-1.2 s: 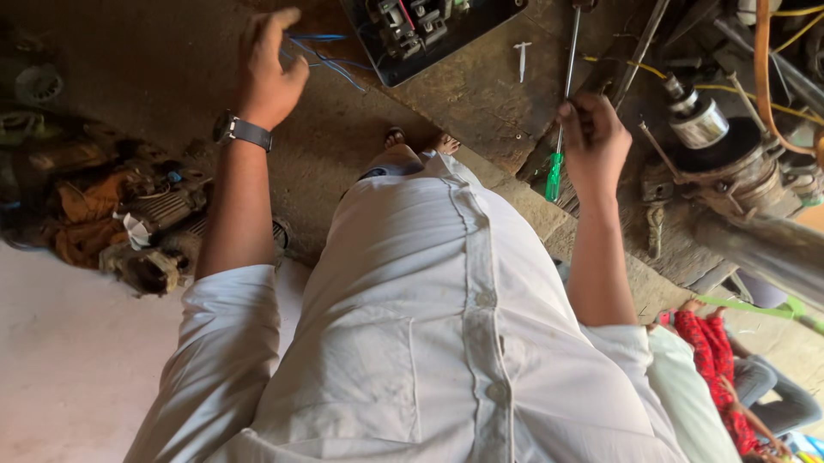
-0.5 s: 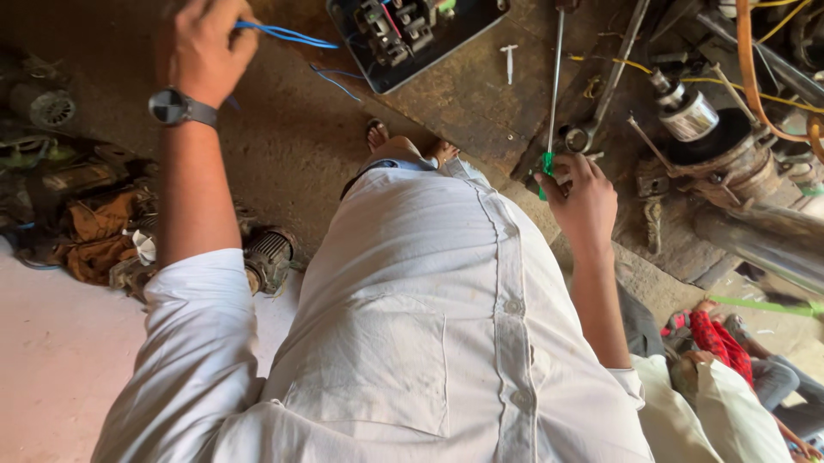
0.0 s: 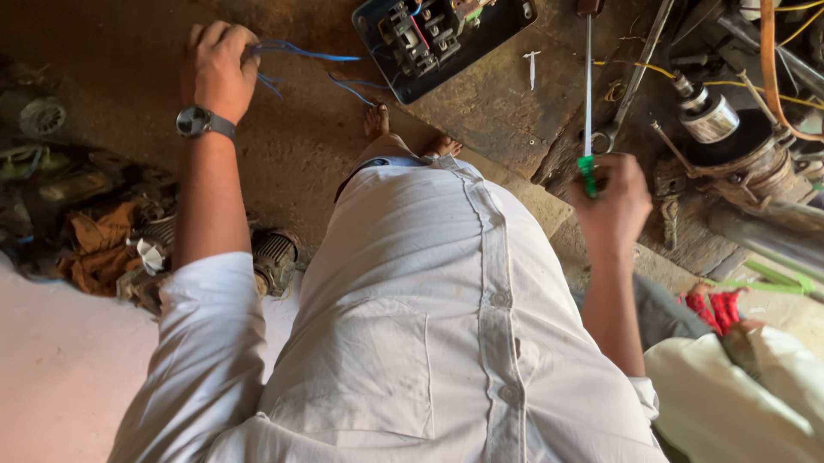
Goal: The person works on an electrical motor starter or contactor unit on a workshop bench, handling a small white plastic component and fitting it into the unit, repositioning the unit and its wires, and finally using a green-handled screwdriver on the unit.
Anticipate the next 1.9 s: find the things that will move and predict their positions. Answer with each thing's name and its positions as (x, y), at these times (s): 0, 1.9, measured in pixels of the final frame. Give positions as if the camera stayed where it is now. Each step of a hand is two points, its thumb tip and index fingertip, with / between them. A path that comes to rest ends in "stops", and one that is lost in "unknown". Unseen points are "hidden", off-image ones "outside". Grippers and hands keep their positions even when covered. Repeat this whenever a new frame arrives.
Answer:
blue wire: (294, 50) (355, 87)
left hand: (246, 57)/(249, 49) outside

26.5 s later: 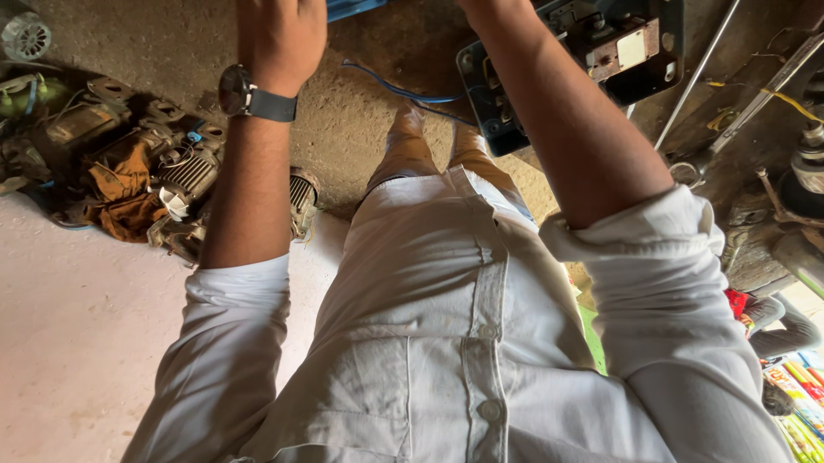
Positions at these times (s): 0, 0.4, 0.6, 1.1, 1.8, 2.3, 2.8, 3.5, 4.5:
small plastic component: hidden hidden hidden hidden (553, 146) (563, 148) (593, 154) (635, 162) (669, 167)

